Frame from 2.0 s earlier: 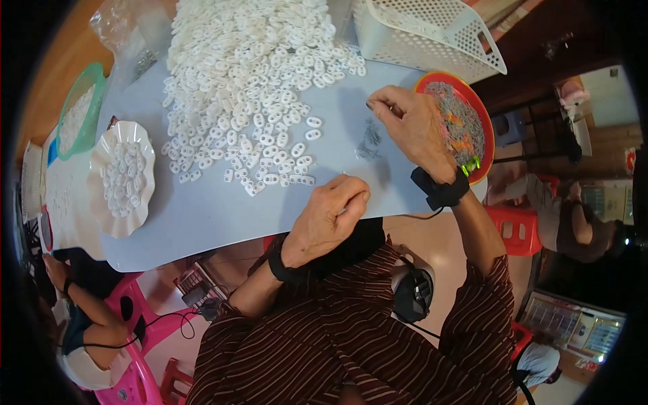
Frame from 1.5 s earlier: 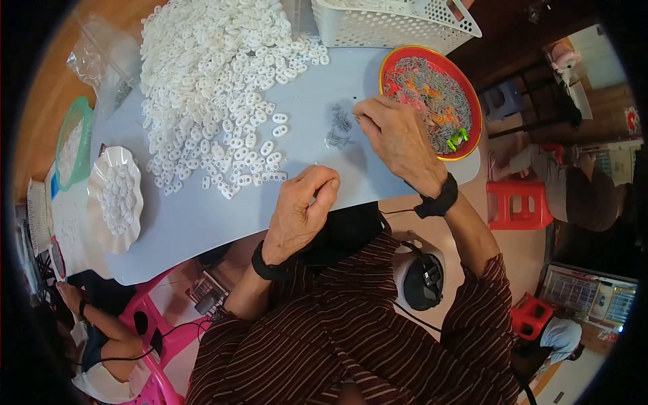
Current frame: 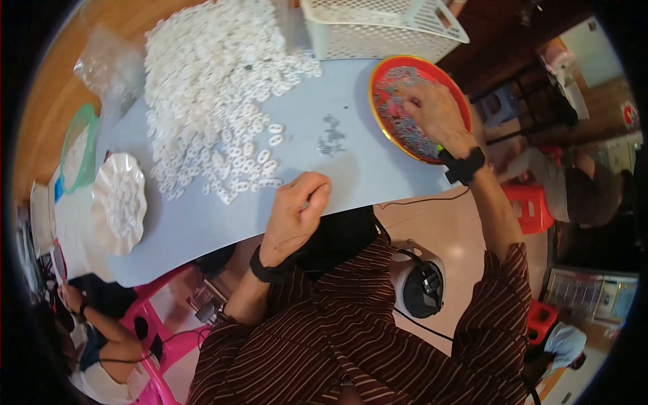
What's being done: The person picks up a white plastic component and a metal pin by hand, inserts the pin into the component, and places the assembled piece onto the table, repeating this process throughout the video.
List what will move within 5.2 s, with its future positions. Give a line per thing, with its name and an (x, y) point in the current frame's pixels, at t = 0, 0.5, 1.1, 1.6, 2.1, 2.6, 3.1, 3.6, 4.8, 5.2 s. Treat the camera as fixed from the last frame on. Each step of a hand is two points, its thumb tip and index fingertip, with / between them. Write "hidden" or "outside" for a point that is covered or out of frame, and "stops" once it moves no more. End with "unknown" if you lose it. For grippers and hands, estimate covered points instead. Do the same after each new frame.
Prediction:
white oval plastic piece: hidden hidden hidden hidden hidden (310, 159) (304, 163) (313, 175) (317, 180) (318, 180)
left hand: (323, 190)/(323, 189) (329, 190)/(330, 190) (334, 192)/(336, 189) (334, 191)/(335, 189) (327, 187)/(330, 187) (302, 163)/(308, 163) (304, 168)/(309, 167) (310, 179)/(310, 179) (314, 183)/(313, 185) (316, 185)/(313, 185)
right hand: (408, 105)/(412, 107) (299, 127)/(294, 122) (282, 117)/(279, 111) (279, 117)/(279, 111) (292, 121)/(291, 118) (315, 157)/(310, 147) (310, 163)/(310, 159) (305, 126)/(296, 122) (326, 171)/(320, 160) (323, 174)/(319, 157)

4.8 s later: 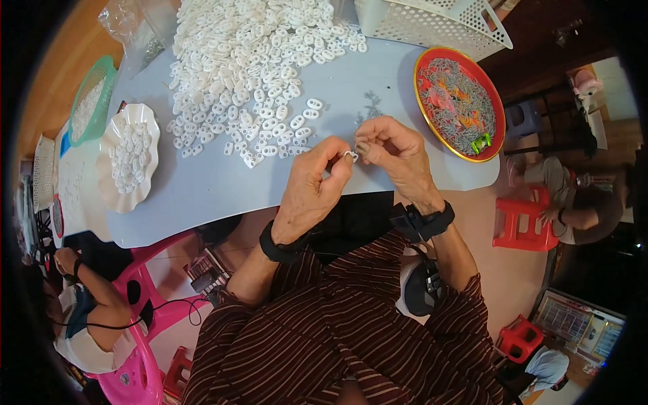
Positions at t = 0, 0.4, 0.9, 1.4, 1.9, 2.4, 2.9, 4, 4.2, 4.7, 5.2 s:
white oval plastic piece: (351, 156) (352, 156) (355, 161) (352, 156) (355, 158) (357, 158) (357, 154) (361, 151) (363, 152) (365, 149) (370, 147)
white oval plastic piece: hidden hidden hidden hidden hidden hidden hidden hidden (296, 147) (353, 147) (356, 145)
left hand: (348, 158)/(346, 160) (349, 161)/(346, 160) (350, 166)/(346, 166) (350, 160)/(349, 160) (353, 160)/(350, 163) (351, 161)/(353, 161) (352, 160)/(354, 158) (269, 161)/(270, 142) (292, 164)/(291, 146) (346, 153)/(348, 141) (349, 145)/(354, 148)
right hand: (362, 148)/(356, 136) (359, 150)/(357, 133) (358, 155)/(359, 153) (353, 150)/(360, 151) (357, 147)/(363, 151) (371, 136)/(367, 145) (359, 149)/(364, 155) (359, 153)/(360, 149) (361, 153)/(360, 147) (368, 149)/(363, 142) (374, 148)/(369, 142)

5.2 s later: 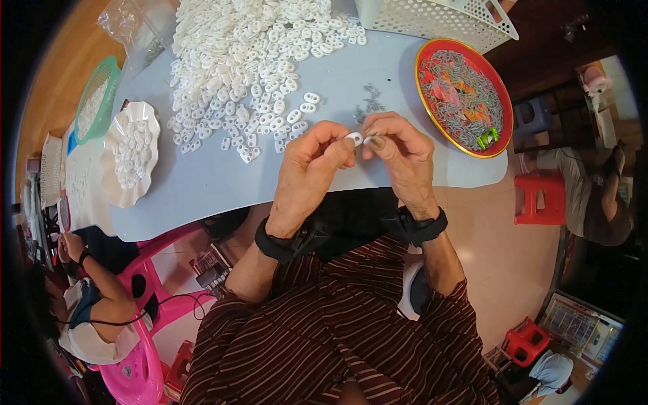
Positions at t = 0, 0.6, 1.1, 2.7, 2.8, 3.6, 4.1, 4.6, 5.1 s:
white oval plastic piece: (369, 141) (352, 146) (353, 149) (355, 153) (356, 153) (356, 151) stops
white oval plastic piece: (354, 139) (350, 126) (351, 134) (355, 148) stops
left hand: (347, 139)/(352, 142) (342, 127)/(347, 134) (343, 134)/(343, 144) (340, 146)/(338, 156) (340, 147)/(338, 156) (341, 144)/(345, 159) (347, 147)/(347, 154) (344, 144)/(347, 155) (345, 145)/(342, 156)
right hand: (372, 142)/(368, 135) (357, 145)/(361, 127) (357, 149)/(361, 125) (343, 160)/(355, 140) (342, 159)/(356, 140) (363, 144)/(354, 138) (359, 143)/(354, 142) (369, 134)/(362, 155) (355, 150)/(357, 155)

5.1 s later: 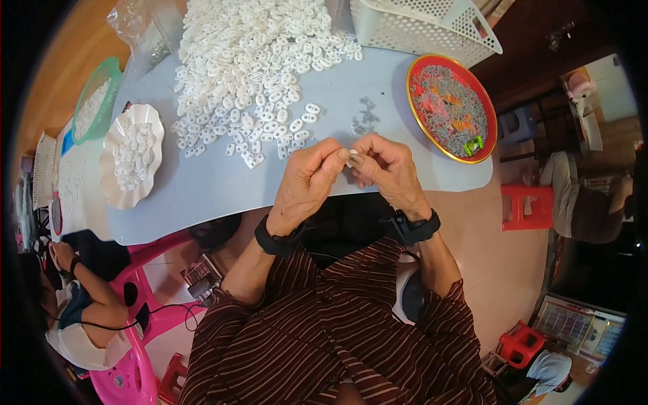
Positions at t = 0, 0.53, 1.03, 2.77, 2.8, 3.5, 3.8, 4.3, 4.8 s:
white oval plastic piece: (352, 155) (421, 4) hidden hidden hidden hidden hidden hidden hidden
white oval plastic piece: (352, 153) (421, 3) hidden hidden hidden hidden hidden hidden hidden
left hand: (342, 153)/(339, 163) (334, 157)/(337, 167) (343, 166)/(336, 170) (344, 193)/(343, 188) (344, 192)/(343, 187) (305, 167)/(300, 170) (302, 161)/(299, 160) (318, 154)/(321, 151) (328, 158)/(331, 159)
right hand: (351, 157)/(353, 163) (425, 14)/(420, 23) (333, 110)/(329, 101) (311, 148)/(313, 143) (310, 147)/(312, 143) (306, 146)/(305, 138) (316, 130)/(315, 124) (334, 148)/(328, 137) (342, 147)/(343, 148)

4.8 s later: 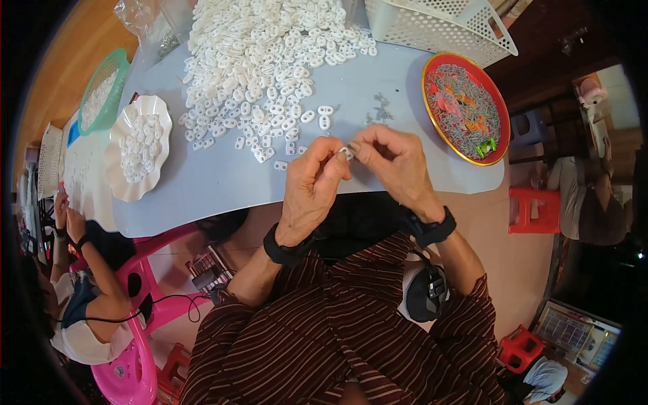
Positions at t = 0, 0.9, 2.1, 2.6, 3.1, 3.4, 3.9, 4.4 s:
white oval plastic piece: (346, 153) (346, 158) (363, 157) (366, 157) (366, 160) (367, 159) (369, 158) (370, 153)
small metal pin: hidden (353, 120) (369, 153) (369, 153) hidden hidden hidden hidden
left hand: (342, 155)/(345, 155) (340, 161)/(347, 163) (359, 158)/(359, 160) (360, 157)/(362, 161) (365, 161)/(365, 165) (364, 160)/(364, 163) (366, 161)/(366, 163) (367, 161)/(368, 160)
right hand: (357, 144)/(357, 145) (360, 121)/(357, 116) (373, 151)/(378, 136) (372, 151)/(376, 141) (372, 151)/(375, 155) (376, 146)/(375, 151) (371, 150)/(376, 157) (378, 149)/(377, 152)

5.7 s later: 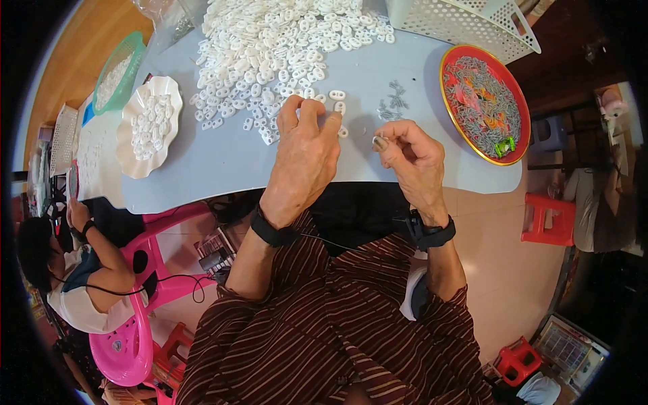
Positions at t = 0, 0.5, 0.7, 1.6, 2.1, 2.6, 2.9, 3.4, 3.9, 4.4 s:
white oval plastic piece: (379, 140) (376, 141) (378, 141) (406, 135) (392, 140) (386, 137) (381, 141) stops
white oval plastic piece: (342, 132) (342, 132) (350, 131) (389, 130) (374, 124) (374, 120) (374, 124) (375, 130) (381, 133) (381, 134)
left hand: (326, 140)/(338, 117) (339, 141)/(346, 123) (351, 143)/(356, 123) (374, 138)/(370, 135) (373, 129)/(376, 125) (366, 119)/(376, 120) (365, 122)/(371, 133) (368, 129)/(367, 142) (373, 130)/(374, 144) (372, 128)/(368, 147)
right hand: (376, 142)/(378, 138) (377, 141)/(377, 137) (378, 141)/(379, 137) (408, 135)/(401, 131) (396, 140)/(393, 134) (390, 138)/(388, 123) (387, 139)/(389, 121) (384, 142)/(383, 123) stops

